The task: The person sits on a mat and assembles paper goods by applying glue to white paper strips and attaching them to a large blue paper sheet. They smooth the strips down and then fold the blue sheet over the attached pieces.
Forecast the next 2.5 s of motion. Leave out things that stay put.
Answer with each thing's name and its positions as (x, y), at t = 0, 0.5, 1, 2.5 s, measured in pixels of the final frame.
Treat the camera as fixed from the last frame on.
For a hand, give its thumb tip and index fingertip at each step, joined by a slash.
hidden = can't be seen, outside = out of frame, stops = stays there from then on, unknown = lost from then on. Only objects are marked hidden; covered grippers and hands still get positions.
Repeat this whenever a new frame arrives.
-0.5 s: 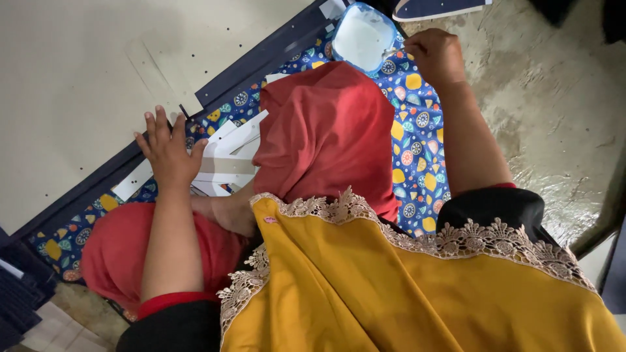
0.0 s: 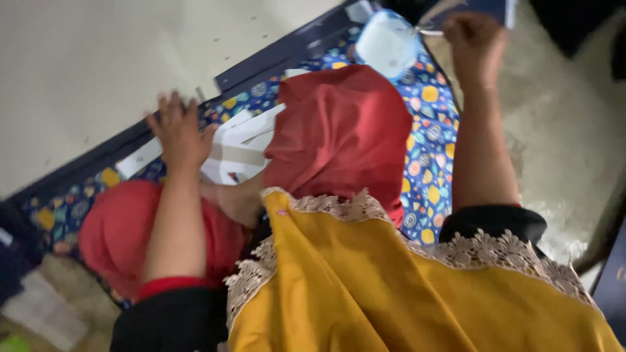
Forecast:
small glue applicator stick: (431, 32) (199, 46) (190, 58) (186, 62)
left hand: (214, 127)/(195, 101) (230, 125)/(211, 91) (233, 123)/(208, 92) (239, 121)/(216, 91)
right hand: (449, 26)/(444, 25) (211, 22)/(211, 22) (190, 40)/(190, 40) (193, 48)/(190, 53)

